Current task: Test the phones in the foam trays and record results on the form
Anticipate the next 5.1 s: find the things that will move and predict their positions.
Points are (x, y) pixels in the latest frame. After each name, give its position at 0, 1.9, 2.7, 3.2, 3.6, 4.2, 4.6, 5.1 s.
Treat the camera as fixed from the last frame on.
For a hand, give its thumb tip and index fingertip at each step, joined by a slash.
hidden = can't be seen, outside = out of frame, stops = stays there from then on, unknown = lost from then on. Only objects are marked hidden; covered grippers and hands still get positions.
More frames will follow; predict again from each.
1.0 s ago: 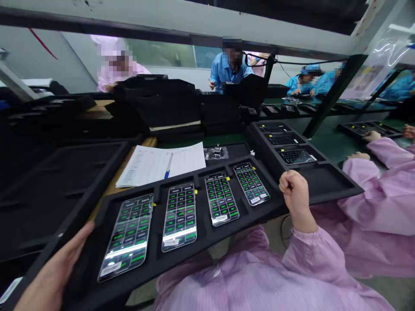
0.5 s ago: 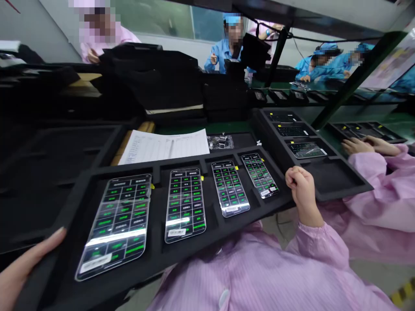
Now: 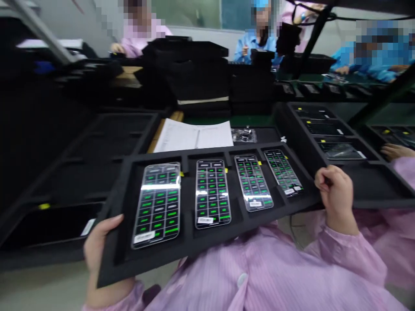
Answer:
black foam tray of four phones: hidden (68, 189) (90, 188) stops
smartphone with yellow tab: hidden (180, 200) (180, 200) (180, 200) (179, 196) (180, 182) (193, 182) (199, 182)
small USB test plug: hidden (300, 164) (266, 182) (244, 193) (229, 189) (222, 205) (228, 204) (238, 200)
right hand: (319, 173)/(329, 183) (297, 156)/(307, 165) (261, 131)/(263, 133) (232, 178)/(228, 187) (228, 191)/(225, 188) (221, 204)/(228, 203) (226, 204)/(237, 207) (223, 215)/(234, 210)

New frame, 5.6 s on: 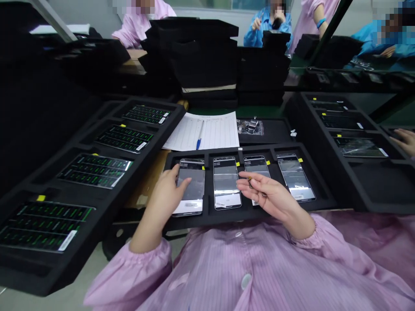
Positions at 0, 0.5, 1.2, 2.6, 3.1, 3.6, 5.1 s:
smartphone with yellow tab: (226, 182) (226, 182) (219, 159) (220, 163) (227, 167) (221, 166) (215, 175)
smartphone with yellow tab: (258, 173) (258, 173) (258, 173) (258, 173) (258, 173) (258, 173) (269, 162)
small USB test plug: (250, 182) (259, 181) (251, 183) (250, 194) (252, 193) hidden (289, 195)
left hand: (191, 175)/(184, 164) (233, 177)/(221, 163) (223, 164)/(218, 166) (221, 168)/(217, 159) (229, 169)/(228, 166) (227, 171)/(217, 161) (277, 164)/(267, 156)
right hand: (248, 180)/(243, 175) (258, 182)/(260, 181) (252, 180)/(255, 187) (248, 195)/(250, 197) (250, 193)/(247, 198) (260, 187)/(259, 185) (290, 196)/(294, 199)

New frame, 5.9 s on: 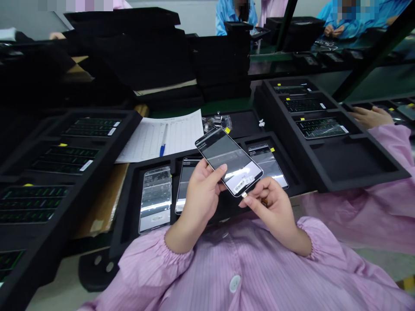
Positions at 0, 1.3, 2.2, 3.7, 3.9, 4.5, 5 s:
smartphone with yellow tab: (229, 161) (235, 170) (235, 170) (235, 170) (235, 170) (235, 170) hidden
smartphone with yellow tab: (270, 167) (271, 158) (273, 163) (268, 158) (270, 164) hidden hidden
small USB test plug: (244, 196) (280, 168) (288, 175) hidden hidden hidden hidden
left hand: (232, 164)/(223, 157) (275, 173)/(282, 171) (275, 169)/(264, 150) (271, 156)/(267, 151) (272, 157)/(263, 151) outside outside
right hand: (244, 196)/(255, 196) (282, 171)/(281, 162) (295, 174)/(291, 170) (263, 195)/(262, 211) (254, 206)/(254, 218) (71, 187)/(81, 176) (56, 179)/(63, 149)

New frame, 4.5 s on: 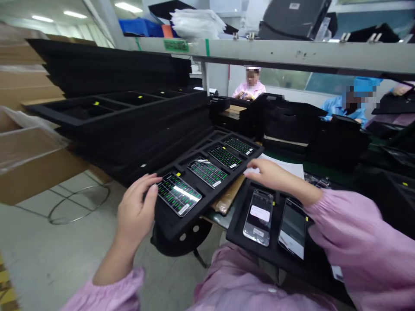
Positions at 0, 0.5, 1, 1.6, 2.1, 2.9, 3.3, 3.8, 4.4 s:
left hand: (157, 187)/(162, 181) (174, 177)/(185, 174) (180, 179)/(190, 175) (179, 179)/(189, 177) (161, 177)/(172, 164) (156, 201)/(167, 191) (164, 184)/(174, 175) (154, 195)/(164, 184) (165, 204)/(175, 195)
right hand: (246, 175)/(247, 171) (216, 162)/(226, 149) (217, 161)/(226, 148) (217, 161)/(225, 149) (224, 148)/(236, 139) (237, 145)/(239, 140) (233, 150)/(239, 139) (225, 150)/(231, 138) (196, 180)/(208, 156)

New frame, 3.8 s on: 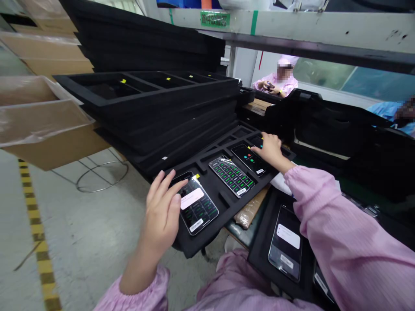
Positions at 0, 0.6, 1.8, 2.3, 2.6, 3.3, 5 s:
left hand: (177, 196)/(188, 183) (187, 208)/(198, 197) (187, 205)/(197, 192) (192, 208)/(202, 193) (194, 213)/(204, 199) (267, 272)/(288, 260) unknown
right hand: (251, 150)/(260, 137) (217, 179)/(232, 154) (240, 173)/(229, 171) (248, 175)/(238, 173) (258, 166)/(249, 162) (293, 176)/(279, 174) (285, 159)/(274, 153)

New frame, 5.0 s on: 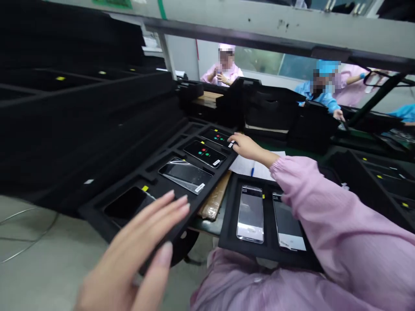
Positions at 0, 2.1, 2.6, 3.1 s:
right hand: (237, 147)/(226, 144) (332, 232)/(318, 220) (412, 266)/(399, 252) (378, 273)/(361, 252)

